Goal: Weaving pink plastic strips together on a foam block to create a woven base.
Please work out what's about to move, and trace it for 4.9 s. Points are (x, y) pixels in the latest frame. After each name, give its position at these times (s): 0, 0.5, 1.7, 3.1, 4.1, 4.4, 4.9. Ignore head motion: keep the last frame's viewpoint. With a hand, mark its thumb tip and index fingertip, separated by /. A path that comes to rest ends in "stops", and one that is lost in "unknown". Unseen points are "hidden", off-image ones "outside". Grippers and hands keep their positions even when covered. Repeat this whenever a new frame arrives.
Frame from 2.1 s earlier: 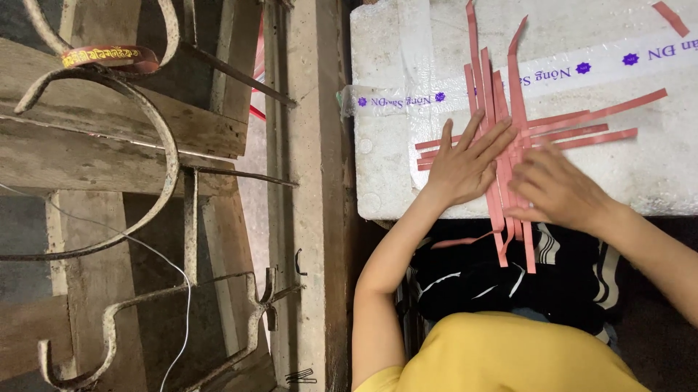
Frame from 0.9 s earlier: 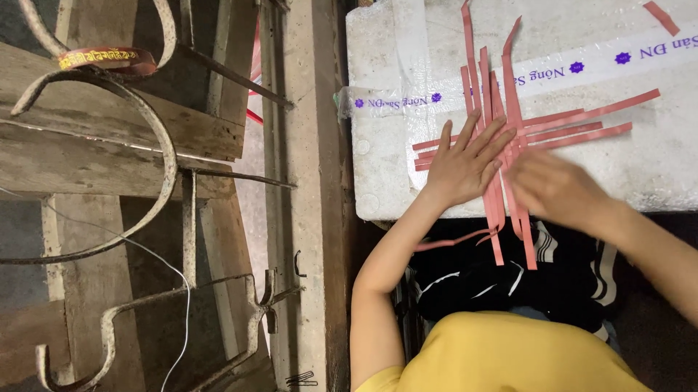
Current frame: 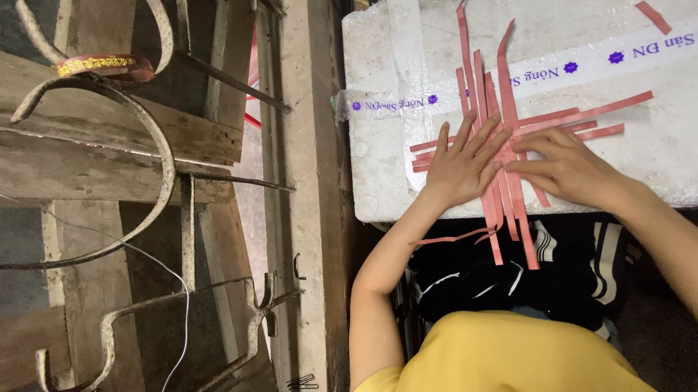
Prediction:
left hand: (501, 164)/(508, 129) (501, 165)/(507, 129) (499, 162)/(510, 132) (505, 170)/(511, 132) (511, 175)/(513, 133) stops
right hand: (522, 180)/(505, 167) (528, 188)/(519, 176) (521, 187)/(511, 174) (529, 163)/(525, 172) (525, 168)/(515, 128) (528, 158)/(517, 126) (524, 158)/(517, 120)

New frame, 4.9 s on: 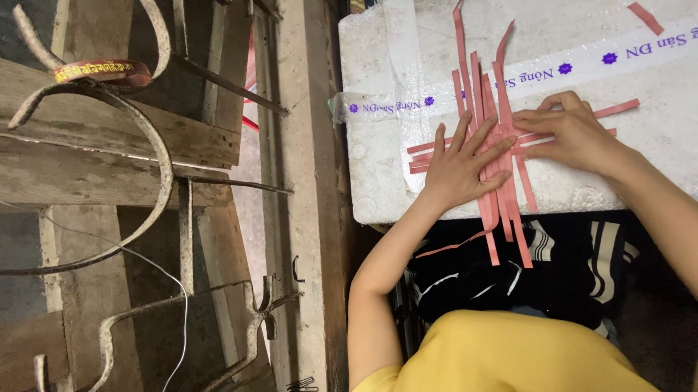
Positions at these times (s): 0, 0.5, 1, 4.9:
right hand: (521, 159)/(513, 121) (516, 159)/(510, 118) (512, 140)/(502, 94) unknown

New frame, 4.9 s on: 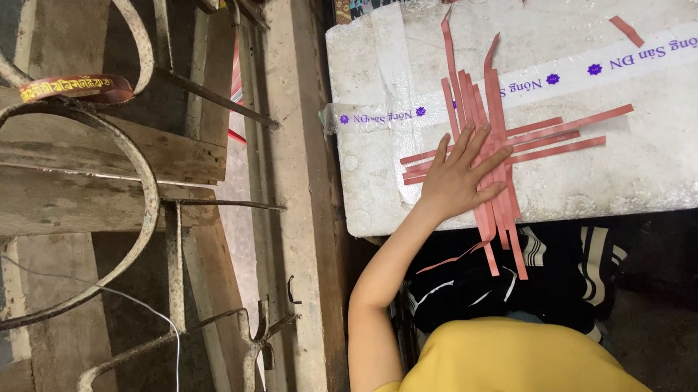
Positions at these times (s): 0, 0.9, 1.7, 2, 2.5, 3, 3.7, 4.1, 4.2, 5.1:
pink plastic strip: hidden (496, 49) (467, 68) (478, 69) (498, 58) (493, 52) (497, 70) (497, 74) (497, 74) (501, 83)

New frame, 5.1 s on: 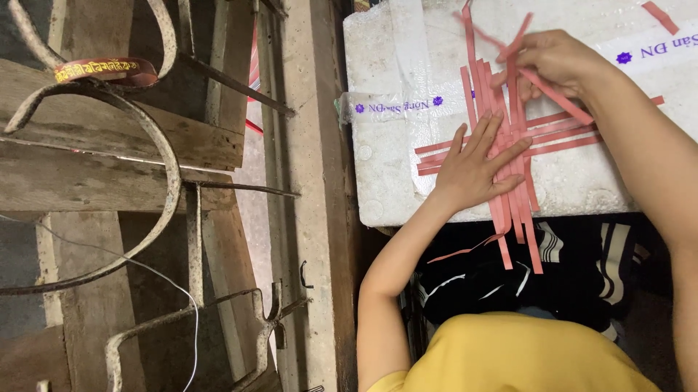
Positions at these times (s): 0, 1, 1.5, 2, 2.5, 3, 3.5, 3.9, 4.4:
pink plastic strip: (523, 72) (532, 109) (519, 109) (511, 103) (510, 102) (510, 102) (514, 106) stops
right hand: (520, 65)/(505, 64) (515, 87)/(531, 85) (485, 99)/(483, 91) (488, 99)/(496, 77) (493, 91)/(488, 66) (489, 91)/(487, 67) (488, 83)/(494, 59) (498, 69)/(488, 69) (487, 77)/(479, 73)

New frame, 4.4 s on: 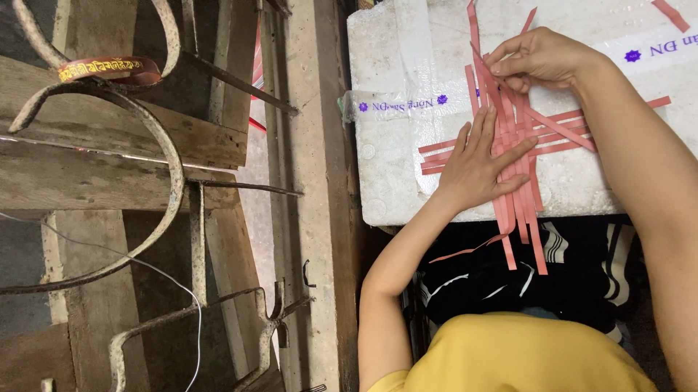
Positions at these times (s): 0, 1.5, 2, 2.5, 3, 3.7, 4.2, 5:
right hand: (493, 74)/(485, 70) (486, 84)/(481, 91) (476, 103)/(466, 68) (482, 74)/(475, 38) (486, 70)/(475, 67) (501, 66)/(484, 66) (501, 74)/(484, 75) (464, 89)/(460, 80)

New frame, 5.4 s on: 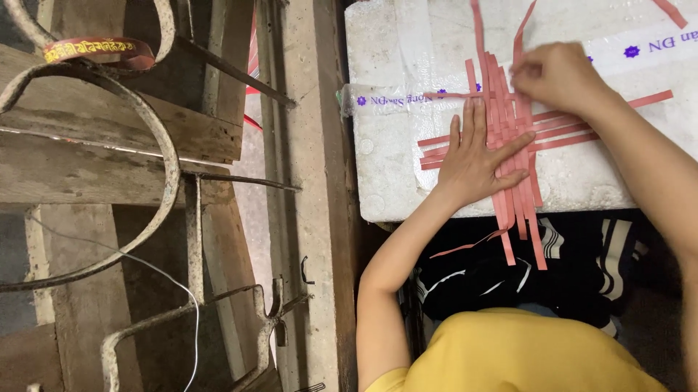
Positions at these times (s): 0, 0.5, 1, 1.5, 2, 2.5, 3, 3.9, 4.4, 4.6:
pink plastic strip: (518, 97) (518, 102) (519, 112) (518, 114) (517, 115) (518, 115) (516, 118) (514, 128) stops
left hand: (528, 173)/(531, 129) (527, 173)/(529, 131) (526, 174)/(528, 132) (525, 175)/(526, 131) (527, 179)/(488, 123) (528, 182)/(486, 122) (489, 173)/(478, 139) (480, 174)/(474, 142) (481, 171)/(474, 132) (481, 173)/(476, 134)
right hand: (516, 78)/(511, 73) (514, 106)/(507, 102) (520, 111)/(510, 113) (522, 128)/(508, 116) (533, 148)/(513, 114) (530, 152)/(519, 116) (546, 159)/(525, 128) (534, 173)/(527, 143) stops

